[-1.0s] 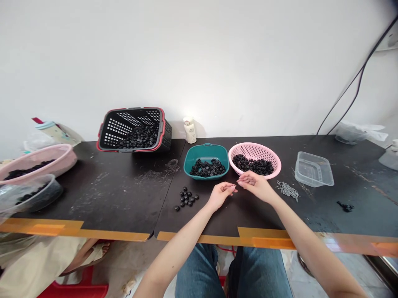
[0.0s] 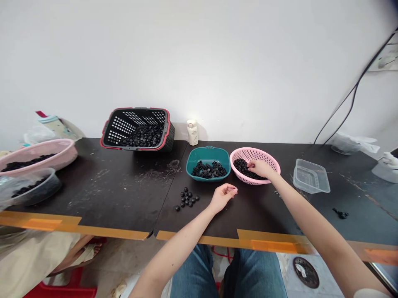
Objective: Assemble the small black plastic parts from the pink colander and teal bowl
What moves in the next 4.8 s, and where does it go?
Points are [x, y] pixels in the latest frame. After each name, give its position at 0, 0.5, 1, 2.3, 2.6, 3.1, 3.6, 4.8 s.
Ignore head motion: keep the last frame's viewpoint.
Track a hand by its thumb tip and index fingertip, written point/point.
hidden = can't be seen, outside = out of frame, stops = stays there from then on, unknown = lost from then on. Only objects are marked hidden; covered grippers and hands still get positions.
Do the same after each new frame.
small round black plastic part: hidden [246, 167] [232, 184] stops
left hand: [237, 191]/[237, 190] [238, 192]/[237, 190] [231, 188]/[229, 184] [234, 191]/[233, 188] [234, 191]/[232, 189] [234, 191]/[232, 188] [235, 191]/[232, 189] [234, 190]/[233, 183]
right hand: [250, 168]/[247, 168] [247, 167]/[246, 169] [235, 188]/[229, 181] [237, 190]/[236, 184] [237, 190]/[237, 183] [237, 190]/[237, 183] [237, 190]/[238, 184] [237, 186]/[236, 183]

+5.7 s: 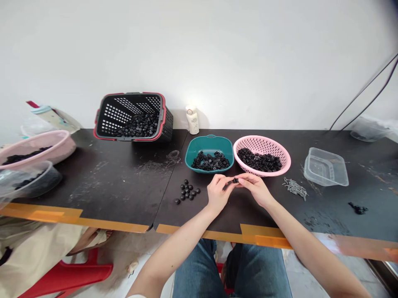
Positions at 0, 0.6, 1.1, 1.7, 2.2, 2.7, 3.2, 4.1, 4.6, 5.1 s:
small round black plastic part: [235, 180] [237, 182] [239, 185] [242, 188] [241, 189] [237, 185] [237, 184] stops
left hand: [234, 183]/[233, 179] [236, 185]/[234, 181] [238, 188]/[239, 181] [241, 192]/[243, 185] [241, 193]/[243, 185] [238, 188]/[239, 181] [236, 187]/[237, 181] [240, 188]/[242, 179] [237, 188]/[242, 179] [236, 186]/[240, 178]
right hand: [239, 181]/[236, 178] [239, 183]/[241, 179] [242, 186]/[241, 181] [245, 191]/[240, 190] [244, 192]/[241, 192] [239, 186]/[237, 187] [239, 185]/[233, 184] [237, 185]/[234, 186] [236, 189]/[235, 186] [238, 183]/[234, 185]

